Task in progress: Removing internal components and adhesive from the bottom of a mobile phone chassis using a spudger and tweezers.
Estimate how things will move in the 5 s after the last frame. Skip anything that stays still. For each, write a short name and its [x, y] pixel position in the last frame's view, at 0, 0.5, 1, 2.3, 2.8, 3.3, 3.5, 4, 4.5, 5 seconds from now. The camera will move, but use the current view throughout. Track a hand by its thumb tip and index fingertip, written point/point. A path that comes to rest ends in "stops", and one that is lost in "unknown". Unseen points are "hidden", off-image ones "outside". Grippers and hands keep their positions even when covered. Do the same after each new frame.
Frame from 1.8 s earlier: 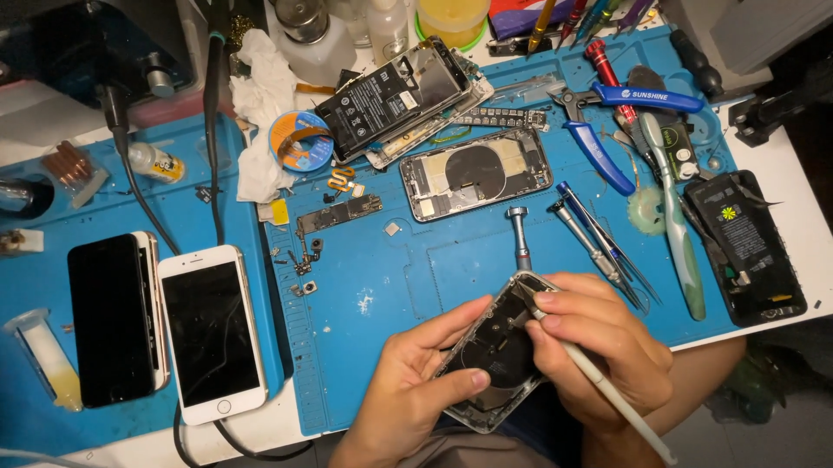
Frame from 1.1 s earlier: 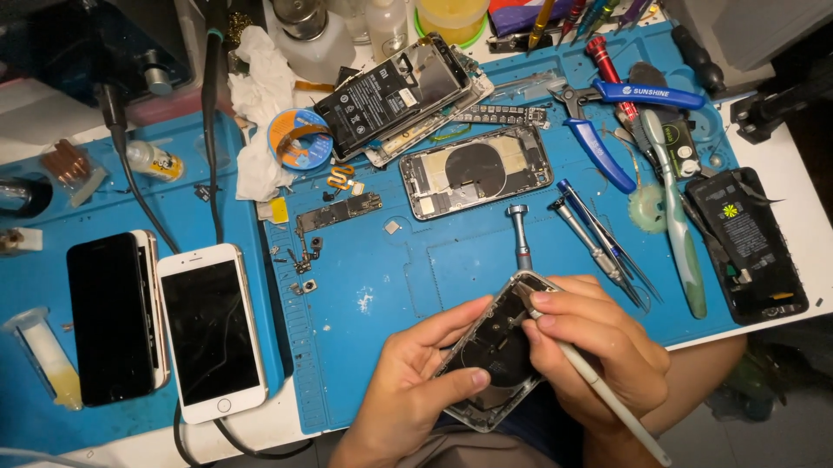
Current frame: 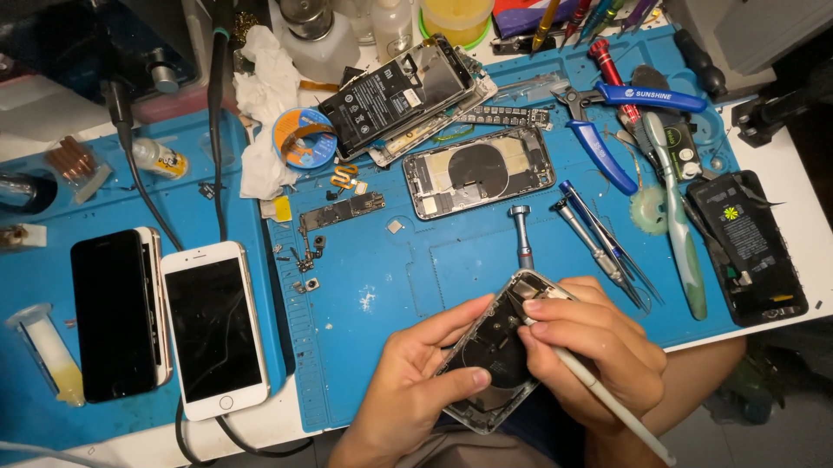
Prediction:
white-handled craft knife: [592, 381] [595, 380] [598, 381] [607, 356] [606, 355] [596, 350] [599, 348] [591, 338] [582, 334] [583, 363]
right hand: [524, 327]/[535, 326] [526, 327]/[537, 326] [537, 334]/[550, 330] [534, 311]/[552, 305] [537, 307]/[552, 302] [536, 300]/[552, 298] [540, 297]/[556, 297] [543, 304]/[562, 304] [544, 314]/[558, 306] [523, 331]/[536, 320]

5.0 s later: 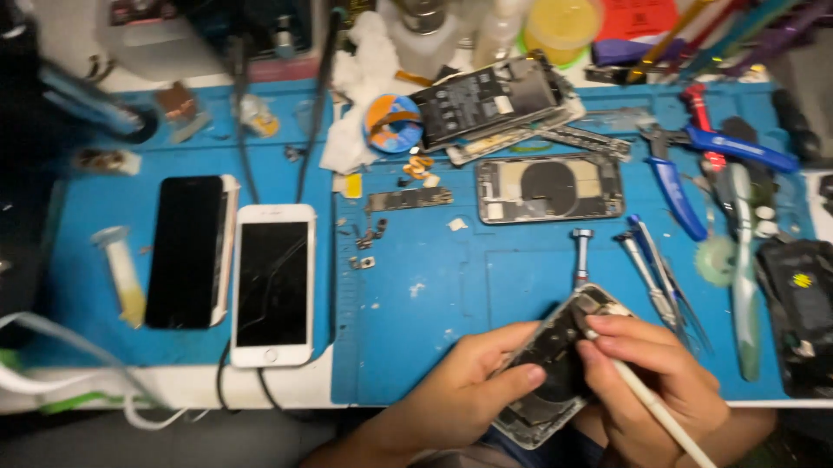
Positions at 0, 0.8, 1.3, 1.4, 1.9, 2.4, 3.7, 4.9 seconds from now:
white-handled craft knife: [643, 393] [648, 400] [648, 402] [646, 405] stops
left hand: [545, 367]/[576, 331] [569, 352]/[593, 307] [566, 351]/[595, 312] [566, 353]/[593, 310] [560, 358]/[576, 306] [565, 359]/[582, 309] [566, 358]/[583, 303] [563, 360]/[575, 303]
right hand: [582, 349]/[599, 341] [581, 341]/[597, 340] [582, 343]/[595, 341] [578, 344]/[591, 343] [580, 343]/[592, 343] [585, 349]/[597, 349] [582, 346]/[595, 347] [575, 353]/[585, 351]

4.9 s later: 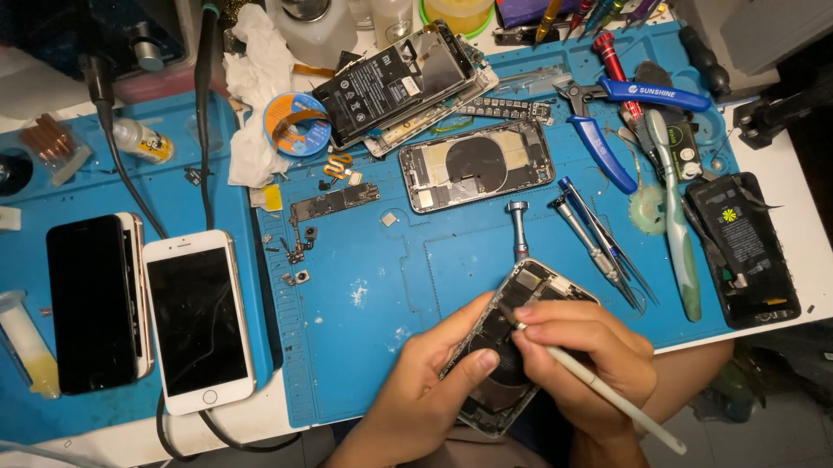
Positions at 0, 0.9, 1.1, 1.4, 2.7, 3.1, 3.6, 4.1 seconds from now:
right hand: [520, 334]/[529, 330] [516, 336]/[526, 336] [521, 334]/[532, 331] [524, 334]/[534, 330] [521, 337]/[530, 336] [531, 334]/[544, 333] [533, 326]/[547, 326] [533, 332]/[544, 333]

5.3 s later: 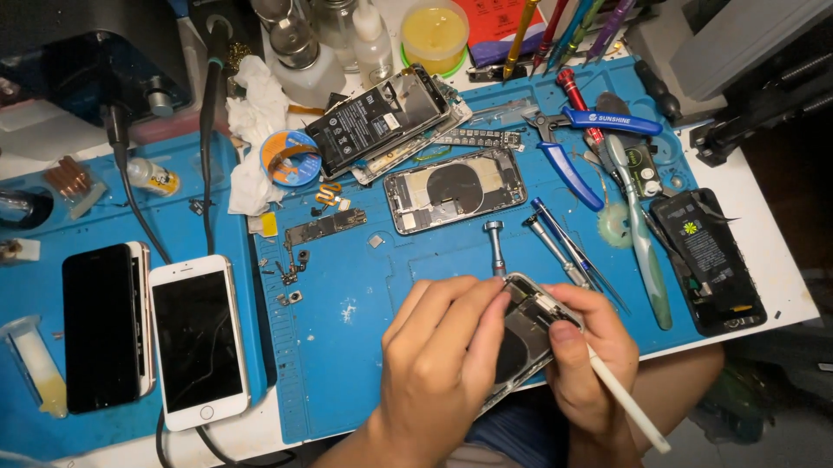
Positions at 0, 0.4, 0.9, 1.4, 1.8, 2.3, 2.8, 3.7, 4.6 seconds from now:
open phone chassis with dark interior and silver rim: [505, 346] [498, 341] [498, 339] [496, 343] [489, 346] [488, 345] [487, 347] [498, 349] [485, 341]
white-handled craft knife: [610, 380] [597, 371] [598, 371] [592, 372] [593, 372] [590, 374] [592, 375] [604, 384] [619, 369]
left hand: [502, 300]/[502, 282] [472, 291]/[478, 290] [474, 290]/[476, 291] [474, 292]/[478, 293] [393, 302]/[392, 344] [296, 270]/[305, 255] [392, 301]/[363, 354] [481, 335]/[467, 276] [446, 338]/[465, 307]
right hand: [561, 325]/[552, 292] [548, 302]/[547, 278] [546, 302]/[546, 277] [543, 301]/[542, 279] [544, 301]/[545, 278] [542, 301]/[545, 278] [543, 302]/[547, 280] [554, 309]/[556, 287] [638, 410]/[626, 352]

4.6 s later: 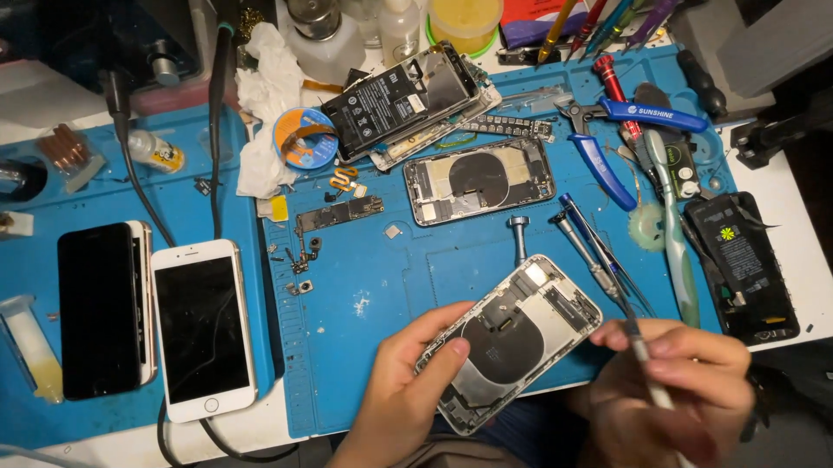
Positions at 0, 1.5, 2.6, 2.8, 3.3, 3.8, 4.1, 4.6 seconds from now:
white-handled craft knife: [655, 383] [585, 385] [584, 390] [587, 392] [588, 396] [583, 398] stops
left hand: [465, 340]/[484, 306] [473, 335]/[488, 312] [486, 346]/[488, 311] stops
right hand: [679, 432]/[661, 365] [543, 343]/[551, 348] [526, 332]/[540, 341] [531, 333]/[543, 344] [529, 331]/[543, 350] stops

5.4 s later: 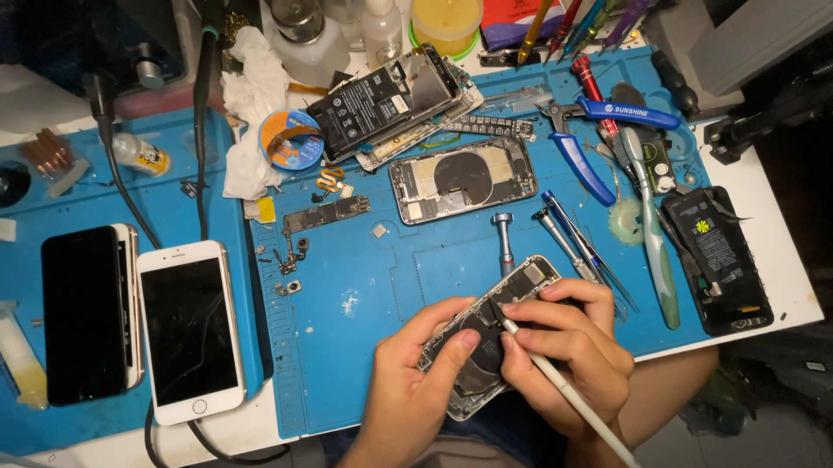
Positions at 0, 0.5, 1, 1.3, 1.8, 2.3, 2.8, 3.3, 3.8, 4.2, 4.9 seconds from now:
open phone chassis with dark interior and silver rim: [492, 338] [468, 320] [472, 315] [473, 317] [471, 319] [472, 319] [474, 322] [470, 317] [459, 336] [463, 342] [452, 346]
white-handled craft knife: [565, 386] [553, 361] [543, 360] [546, 355] [542, 363] [540, 365] [549, 364] [565, 367] [585, 348] [581, 343] [601, 347]
left hand: [473, 334]/[477, 305] [453, 319]/[455, 287] [456, 318]/[455, 301] [456, 321]/[454, 302] [456, 321]/[453, 302] [456, 319]/[453, 298] [458, 320]/[454, 301] [453, 313]/[453, 291] [435, 310]/[445, 301] [450, 304]/[449, 283] [373, 263]/[373, 283]
right hand: [504, 327]/[522, 339] [486, 315]/[504, 319] [477, 316]/[492, 319] [480, 313]/[496, 315] [475, 320]/[491, 323] [471, 321]/[488, 331] [482, 320]/[497, 326] [492, 333]/[510, 333] [514, 324]/[531, 317] [513, 325]/[534, 319] [530, 335]/[559, 329]

